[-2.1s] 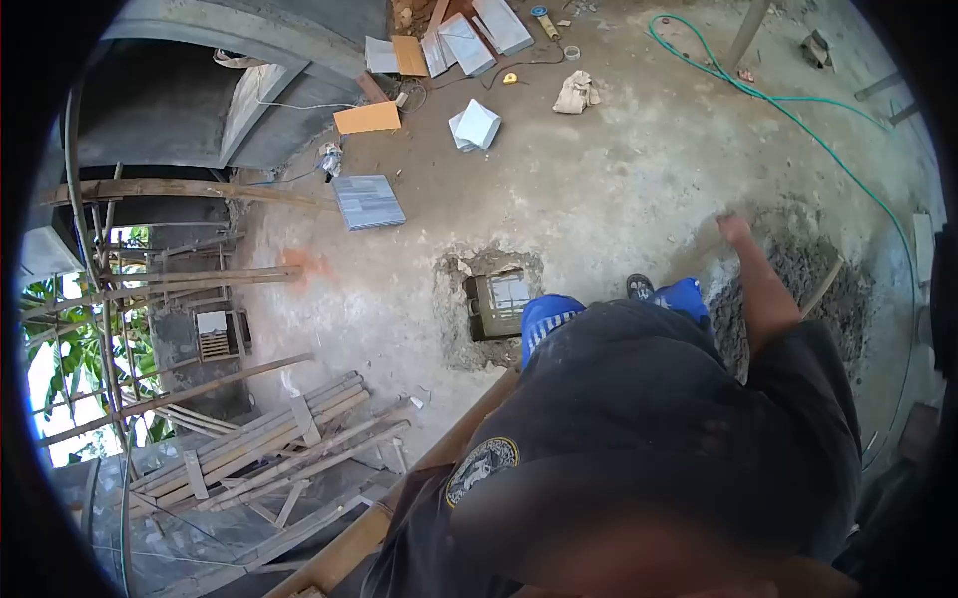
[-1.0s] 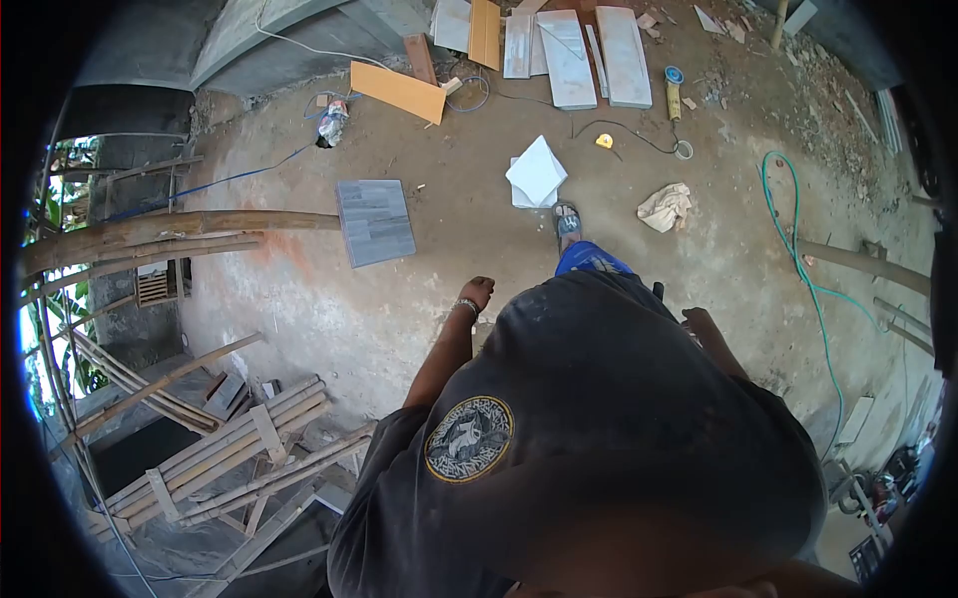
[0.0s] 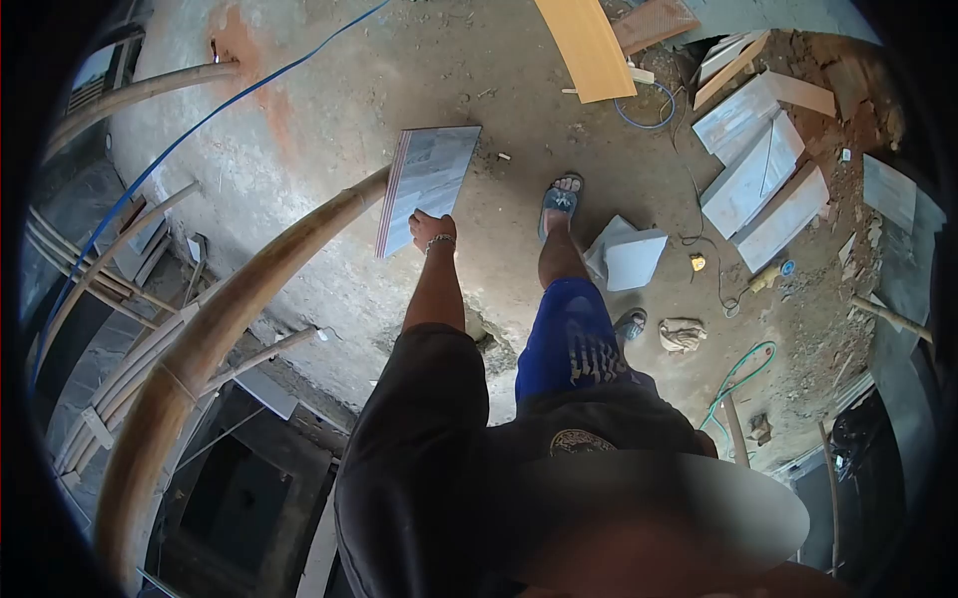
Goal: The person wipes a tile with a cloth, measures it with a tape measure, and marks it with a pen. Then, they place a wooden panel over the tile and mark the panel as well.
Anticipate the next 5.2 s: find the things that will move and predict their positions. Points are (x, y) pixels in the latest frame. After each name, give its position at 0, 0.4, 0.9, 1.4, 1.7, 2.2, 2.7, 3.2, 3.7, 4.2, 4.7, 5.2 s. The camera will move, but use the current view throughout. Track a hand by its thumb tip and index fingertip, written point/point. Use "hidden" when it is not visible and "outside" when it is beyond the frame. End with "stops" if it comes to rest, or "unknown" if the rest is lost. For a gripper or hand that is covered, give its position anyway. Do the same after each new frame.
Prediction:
grey wood-pattern square tile: (430, 184) (431, 184) (446, 184) (489, 178) (617, 164) (757, 205) (771, 223) (784, 258) (790, 270) (791, 269) stops
left hand: (442, 219)/(416, 213) (434, 193)/(394, 185) (437, 203)/(422, 201) (513, 212)/(501, 209) (693, 261)/(673, 251) (818, 276)/(809, 267) (804, 275)/(796, 270) (747, 254)/(743, 243) (762, 229)/(761, 215) (765, 225)/(762, 214) (761, 228)/(760, 217) (773, 221)/(775, 212)
right hand: (694, 426)/(692, 422) (687, 392)/(680, 396) (679, 399)/(674, 403) (702, 409)/(704, 406) (721, 390)/(712, 389) (773, 381)/(764, 375) (790, 296)/(797, 295) (805, 290)/(808, 294) (809, 306)/(808, 319) (809, 306)/(810, 320) (810, 304)/(812, 317) (811, 302)/(811, 309)

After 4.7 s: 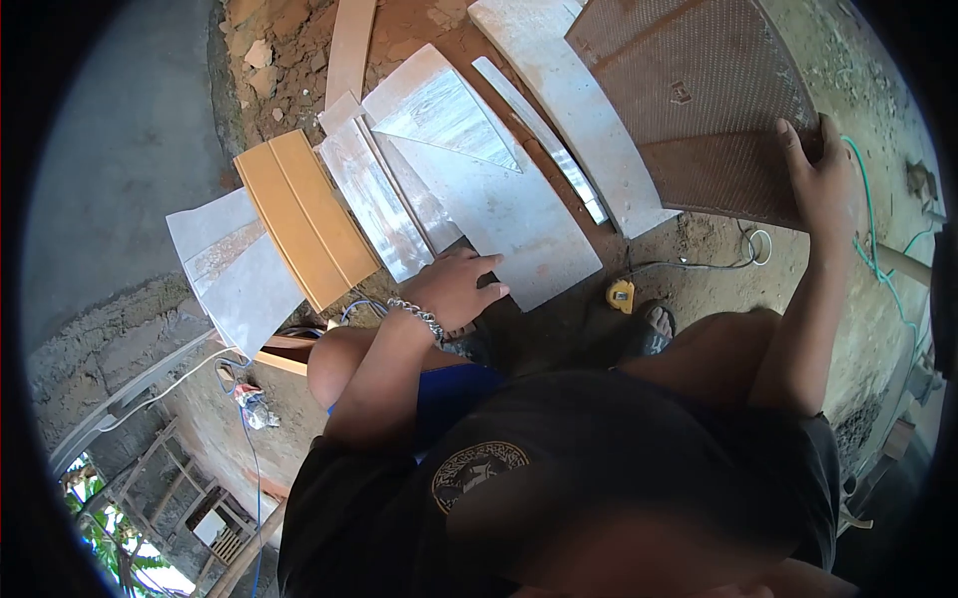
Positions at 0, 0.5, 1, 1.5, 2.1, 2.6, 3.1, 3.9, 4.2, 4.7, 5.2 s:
grey wood-pattern square tile: (693, 97) (703, 119) (674, 105) (676, 101) (690, 119) (709, 146) (681, 141) (688, 126) (675, 104) (648, 108) (632, 126)
triangular tile offcut: (446, 120) (446, 120) (446, 120) (446, 120) (446, 120) (446, 120) (446, 120) (446, 120) (446, 120) (446, 120) (459, 174)
left hand: (504, 286)/(498, 257) (483, 252)/(476, 223) (470, 497)/(467, 494) (375, 279)/(369, 274) (402, 198)/(394, 196) (399, 216)/(390, 209) (421, 428)/(414, 421) (424, 182)/(431, 148) (457, 145)/(479, 80) (454, 135)/(453, 61) (483, 123)/(452, 103)
right hand: (782, 123)/(819, 119) (773, 133)/(798, 128) (752, 144)/(787, 123) (765, 137)/(799, 119) (770, 135)/(810, 123) (764, 137)/(803, 124) (743, 149)/(786, 125) (765, 151)/(797, 126) (762, 140)/(807, 109) (737, 147)/(788, 122) (718, 170)/(769, 144)

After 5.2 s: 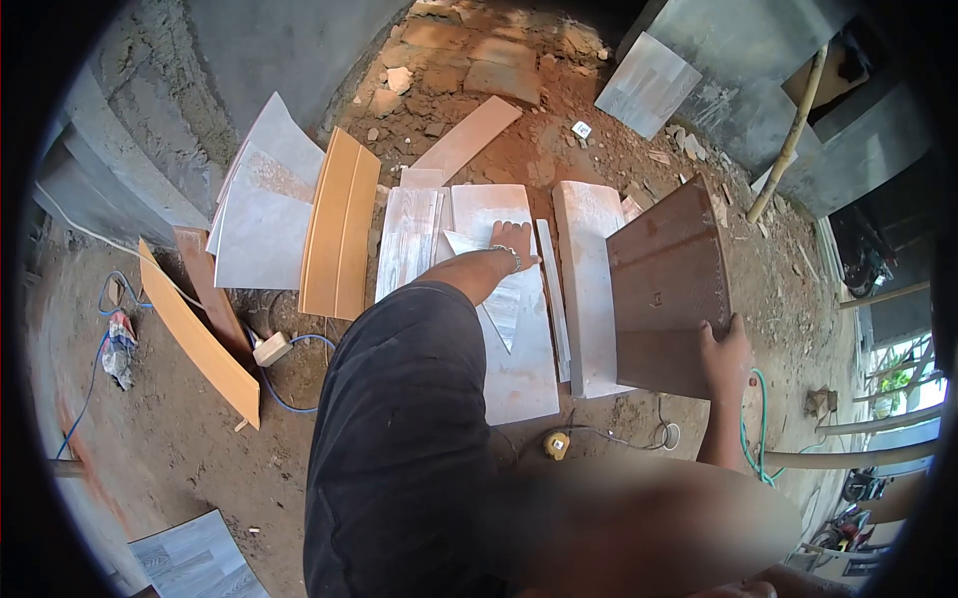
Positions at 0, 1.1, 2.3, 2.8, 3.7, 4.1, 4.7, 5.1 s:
grey wood-pattern square tile: (668, 296) (664, 293) (659, 289) (555, 313) (578, 306) (633, 269) (598, 311) (601, 241)
triangular tile offcut: (498, 287) (495, 249) (416, 299) stops
left hand: (538, 263)/(523, 236) (477, 196)/(461, 196) (649, 366)/(605, 320) (534, 293)/(539, 310) (596, 282)/(591, 317) (644, 321)/(648, 283) (607, 312)/(605, 288) (580, 301)/(574, 298)
right hand: (709, 325)/(734, 319) (730, 326)/(742, 319) (723, 322)/(722, 324) (673, 357)/(678, 359) (694, 367)/(687, 373) (670, 323)/(676, 322) (686, 369)/(690, 359) (675, 294)/(669, 289)

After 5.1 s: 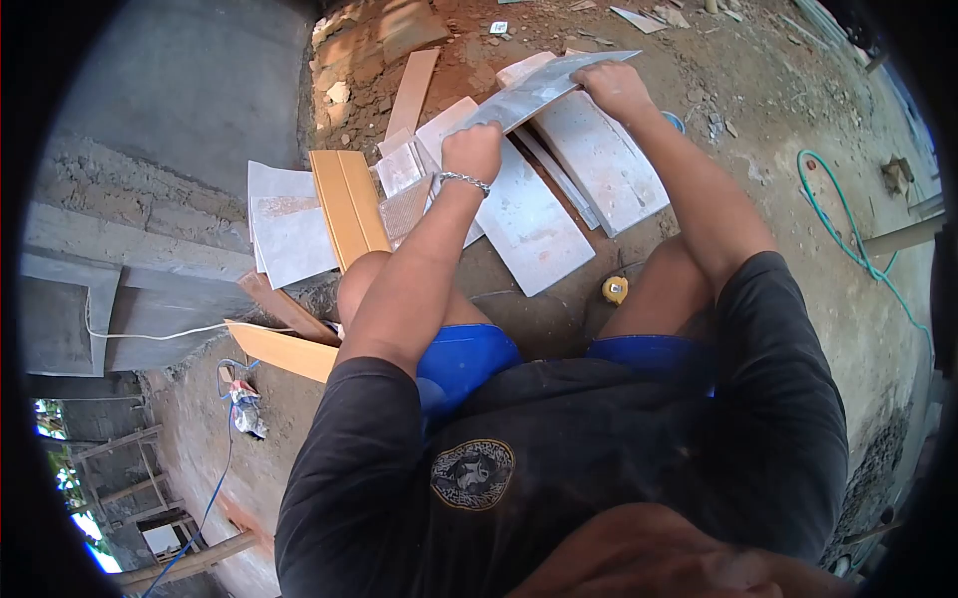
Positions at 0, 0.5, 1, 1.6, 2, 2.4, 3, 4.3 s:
grey wood-pattern square tile: (531, 93) (543, 160) (542, 170) (528, 173) (509, 163) stops
left hand: (488, 136)/(487, 137) (539, 225)/(539, 214) (550, 237)/(553, 220) (520, 251)/(501, 223) (467, 272)/(456, 269) (511, 311)/(513, 299) (510, 345)/(503, 322) (354, 253)/(336, 188)
right hand: (585, 84)/(581, 84) (605, 184)/(598, 179) (574, 207)/(579, 220) (580, 225)/(593, 237) (606, 260)/(626, 260) (601, 281)/(618, 269) (574, 301)/(581, 303) (807, 324)/(828, 318)

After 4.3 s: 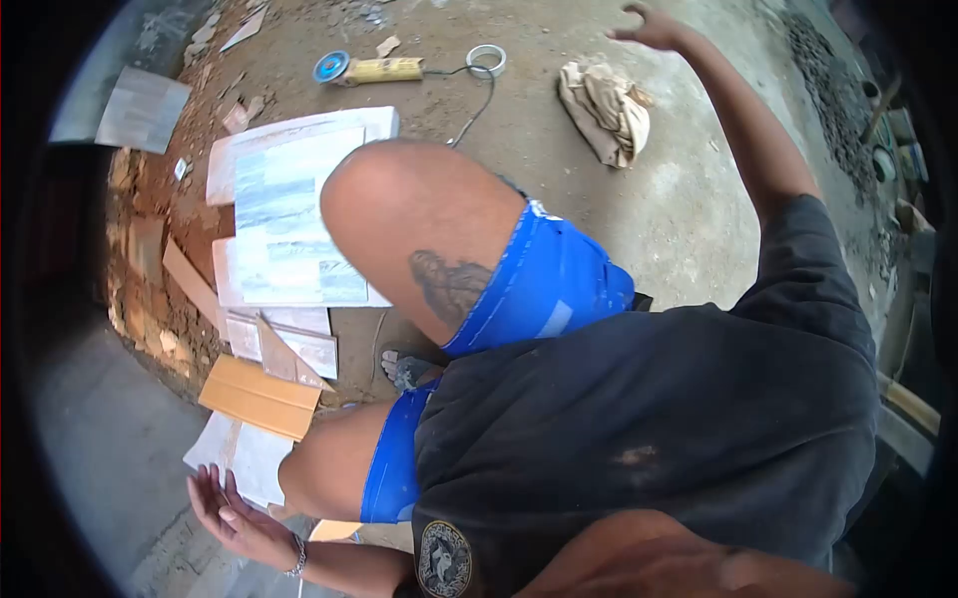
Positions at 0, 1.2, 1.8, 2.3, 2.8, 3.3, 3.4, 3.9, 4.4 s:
cream cloth: (603, 112) (270, 248) (240, 252) (250, 232) (324, 205) (265, 167) (263, 169) (321, 276) (272, 380)
left hand: (218, 511)/(187, 478) outside (267, 417)/(237, 412) (269, 430)/(238, 420) (276, 420)/(238, 405) (270, 416)/(243, 404) (273, 422)/(246, 410) (271, 455)/(245, 451) (297, 431)/(269, 428)
right hand: (610, 42)/(625, 15) (293, 253)/(255, 229) (250, 273)/(243, 256) (247, 261)/(241, 241) (338, 241)/(321, 216) (260, 206)/(248, 185) (247, 213)/(239, 192) (331, 312)/(314, 306) (315, 361)/(304, 345)

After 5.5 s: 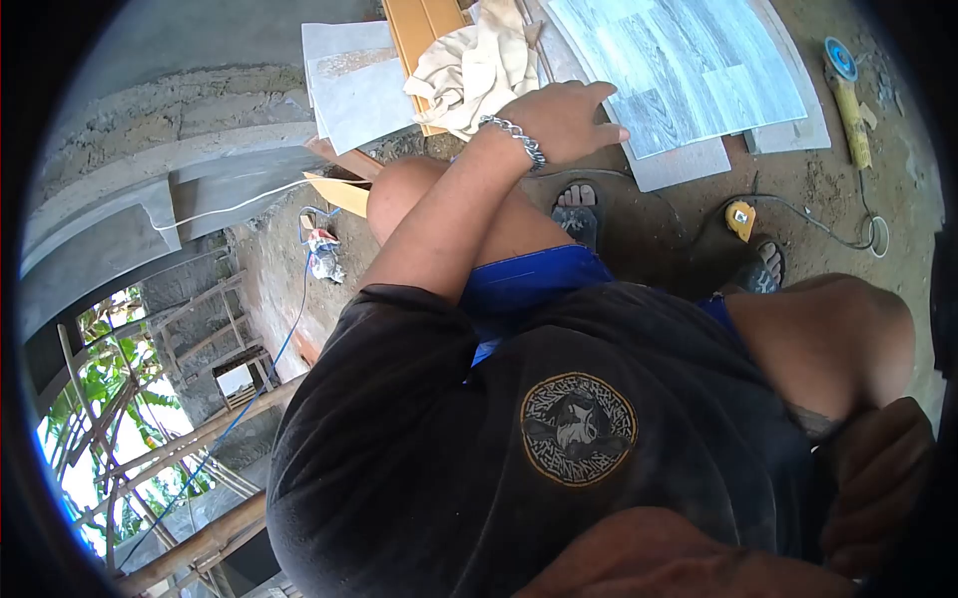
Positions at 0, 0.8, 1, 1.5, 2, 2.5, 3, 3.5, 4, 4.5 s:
yellow tape measure: (739, 220) (774, 223) (784, 224) (829, 107) (813, 102) (821, 107) (817, 108) (816, 104) (821, 110) (823, 111)
black marker pen with white ends: hidden (910, 278) (887, 344) hidden hidden hidden hidden hidden hidden hidden
left hand: (623, 136)/(604, 90) (739, 237)/(754, 231) (777, 232)/(787, 216) (828, 107)/(815, 92) (618, 135)/(610, 149) (638, 146)/(617, 157) (637, 148)/(620, 151) (637, 145)/(627, 135) stops

